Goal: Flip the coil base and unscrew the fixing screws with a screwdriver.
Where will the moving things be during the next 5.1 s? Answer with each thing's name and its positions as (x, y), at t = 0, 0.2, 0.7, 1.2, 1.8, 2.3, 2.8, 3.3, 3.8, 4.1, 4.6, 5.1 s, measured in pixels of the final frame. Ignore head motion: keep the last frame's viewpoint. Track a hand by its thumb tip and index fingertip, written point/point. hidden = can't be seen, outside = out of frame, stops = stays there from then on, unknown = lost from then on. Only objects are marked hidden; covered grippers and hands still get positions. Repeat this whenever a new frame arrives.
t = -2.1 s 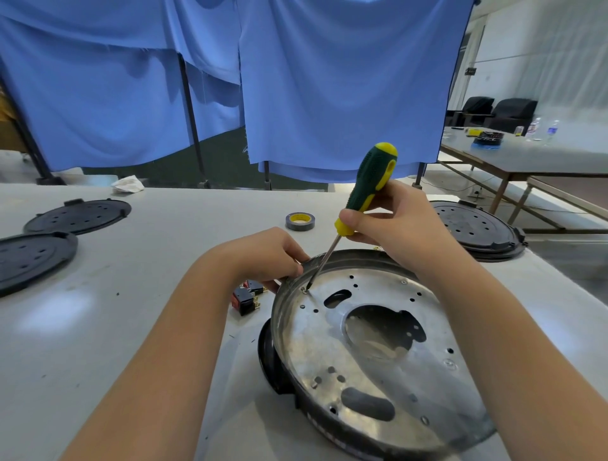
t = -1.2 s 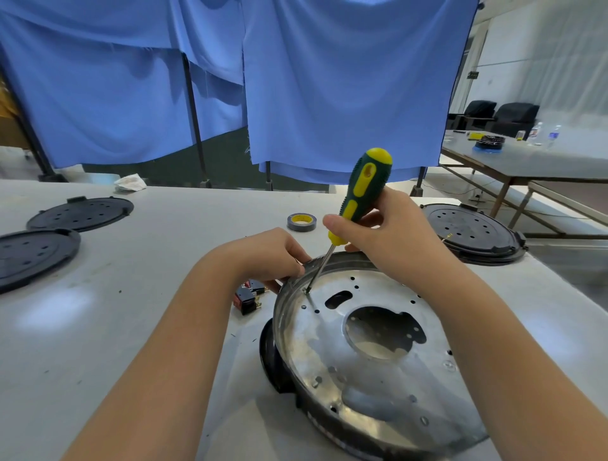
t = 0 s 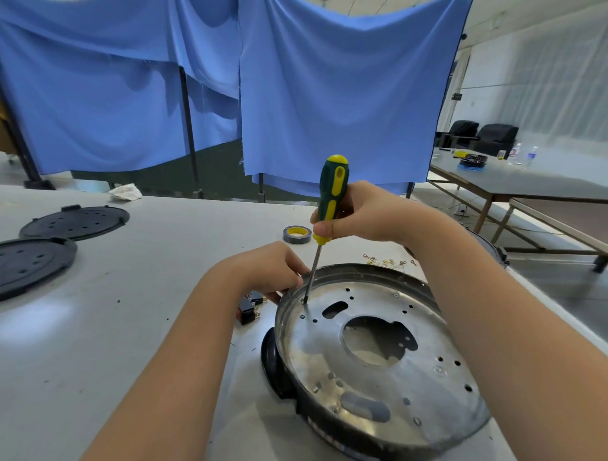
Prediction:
green and yellow screwdriver: (324, 224) (324, 224) (319, 224) (323, 224) (318, 223) (316, 224) (310, 223) (317, 223) (326, 223) (318, 223) stops
left hand: (300, 280)/(313, 275) (300, 280)/(312, 275) (314, 261)/(323, 251) (315, 259)/(324, 260) (318, 260)/(316, 257) (323, 264)/(310, 259) (326, 264)/(313, 253) (315, 270)/(320, 261) (330, 274)/(318, 265) (327, 274)/(309, 265) (316, 272)/(326, 262) (313, 274)/(322, 265)
right hand: (310, 230)/(311, 221) (310, 230)/(312, 208) (313, 226)/(317, 205) (306, 216)/(317, 208) (307, 217)/(308, 209) (317, 217)/(309, 198) (310, 220)/(302, 202) (318, 216)/(310, 200) (304, 213)/(317, 206) (304, 217)/(316, 203) (315, 225)/(310, 197) (306, 219)/(310, 196)

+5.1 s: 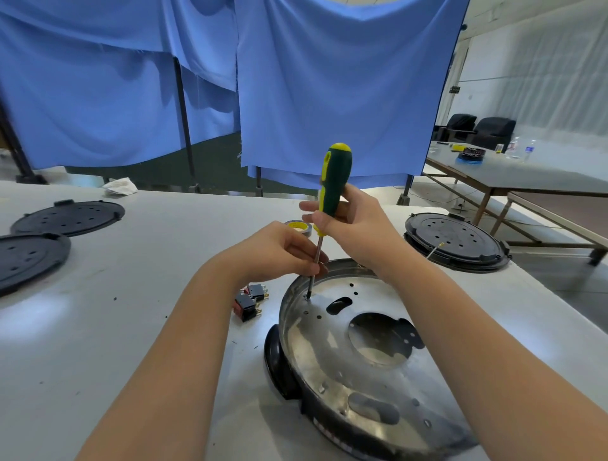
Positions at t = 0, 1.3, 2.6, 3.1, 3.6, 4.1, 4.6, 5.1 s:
left hand: (317, 270)/(325, 261) (326, 270)/(318, 263) (319, 273)/(326, 260) (317, 271)/(322, 261) (321, 272)/(318, 261) (327, 272)/(318, 262) (325, 272)/(312, 262) (318, 270)/(320, 261)
right hand: (309, 213)/(313, 189) (300, 217)/(306, 192) (312, 217)/(310, 191) (308, 223)/(306, 198) (309, 224)/(309, 199) (300, 221)/(307, 200) (303, 222)/(309, 196) (306, 218)/(311, 200)

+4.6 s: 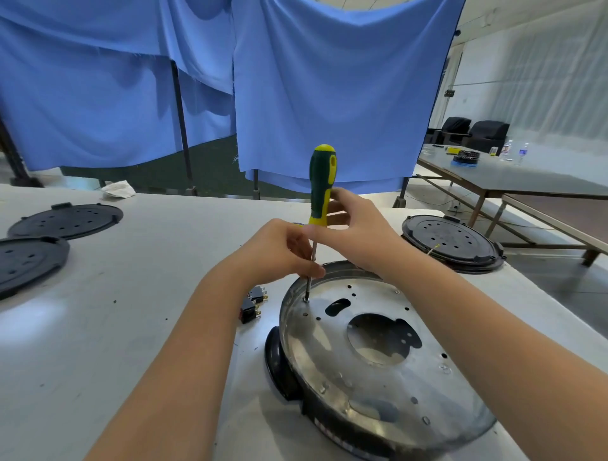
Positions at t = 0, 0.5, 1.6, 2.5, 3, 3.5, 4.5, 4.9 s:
green and yellow screwdriver: (317, 219) (318, 220) (319, 221) (297, 197) (291, 199) (303, 205) (371, 245) (366, 248)
long silver screw: (306, 301) (305, 301) (304, 304) (305, 304) hidden hidden (472, 295) (479, 317)
left hand: (324, 274)/(311, 264) (316, 271)/(318, 263) (321, 273)/(316, 265) (311, 243)/(308, 236) (302, 233)/(302, 231) (300, 235)/(306, 237) (350, 265)/(361, 275) (346, 267)/(356, 278)
right hand: (302, 224)/(308, 199) (305, 220)/(309, 203) (305, 222)/(313, 200) (320, 286)/(316, 280) (296, 301)/(307, 301) (299, 284)/(307, 289) (460, 275)/(460, 280) (455, 316)/(463, 326)

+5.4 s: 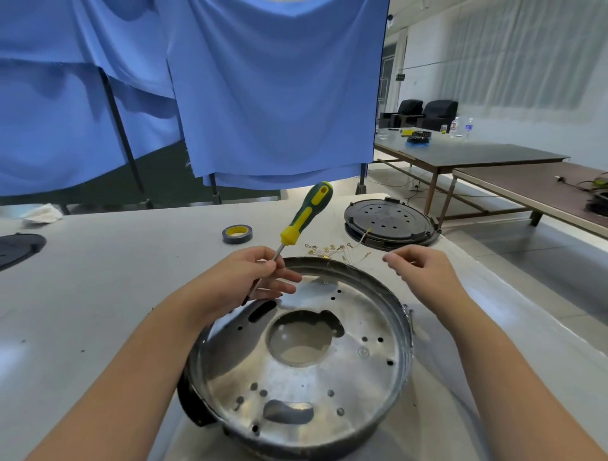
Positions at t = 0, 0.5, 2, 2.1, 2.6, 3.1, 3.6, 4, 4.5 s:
green and yellow screwdriver: (288, 238) (306, 230) (346, 209) (344, 210) (345, 212) (331, 210) (323, 210) stops
long silver screw: (340, 290) (340, 290) (340, 290) (340, 290) (317, 280) stops
left hand: (272, 259)/(282, 269) (296, 259)/(306, 264) (273, 323)/(314, 283) (273, 324)/(314, 283) (273, 325)/(313, 283) (274, 325)/(314, 284) (290, 324)/(315, 288) (322, 247)/(329, 247) (320, 244)/(327, 245)
right hand: (386, 253)/(381, 258) (304, 213)/(303, 220) (341, 192)/(345, 192) (339, 193)/(345, 194) (339, 198)/(344, 197) (314, 203)/(333, 202) (320, 208)/(312, 195) (316, 205)/(309, 198) (306, 210)/(321, 190)

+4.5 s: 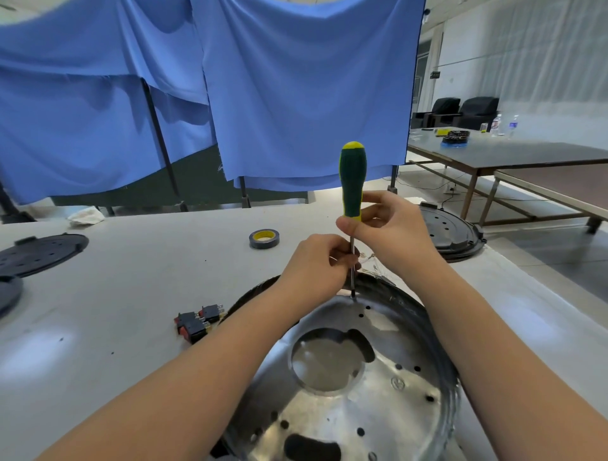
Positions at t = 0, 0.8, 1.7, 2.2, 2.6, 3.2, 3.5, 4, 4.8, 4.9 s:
green and yellow screwdriver: (352, 216) (351, 217) (353, 216) (353, 215) (366, 215) (350, 216) (341, 218) (353, 217) stops
left hand: (351, 254)/(358, 256) (362, 254)/(354, 258) (361, 260)/(356, 260) (363, 256)/(359, 254) (365, 262)/(361, 258) stops
right hand: (337, 218)/(353, 196) (346, 214)/(342, 207) (346, 212)/(351, 199) (352, 210)/(346, 196) (341, 210)/(344, 201) (343, 211)/(354, 198) (327, 227)/(352, 205) (351, 222)/(349, 193) (347, 231)/(352, 196) (338, 236)/(352, 197)

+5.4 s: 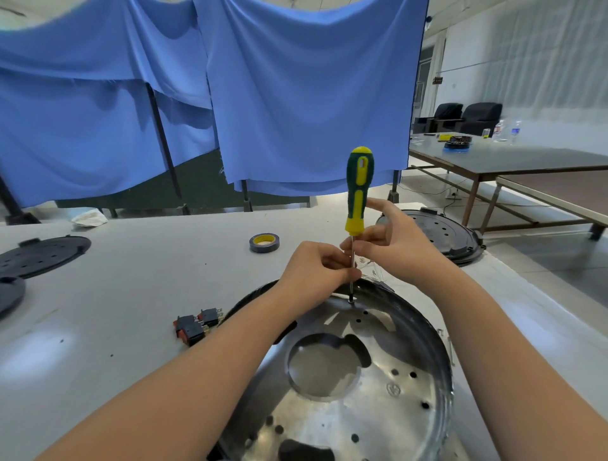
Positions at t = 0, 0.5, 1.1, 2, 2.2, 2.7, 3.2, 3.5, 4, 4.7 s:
green and yellow screwdriver: (355, 222) (361, 222) (362, 220) (367, 221) (363, 220) (351, 220) (364, 223) (369, 222) (356, 220) (314, 198)
left hand: (359, 271)/(357, 263) (358, 268)/(360, 257) (364, 266)/(363, 257) (369, 271)/(359, 270) (365, 268)/(367, 260) (367, 269)/(361, 269) (373, 271)/(358, 275) (363, 267)/(369, 267) (364, 262)/(364, 262) (337, 229)/(338, 235)
right hand: (350, 244)/(356, 199) (352, 246)/(358, 197) (346, 229)/(356, 207) (339, 223)/(344, 206) (347, 227)/(351, 196) (342, 227)/(343, 208) (332, 229)/(341, 207) (341, 226)/(350, 203) (347, 233)/(353, 185) (345, 294)/(334, 271)

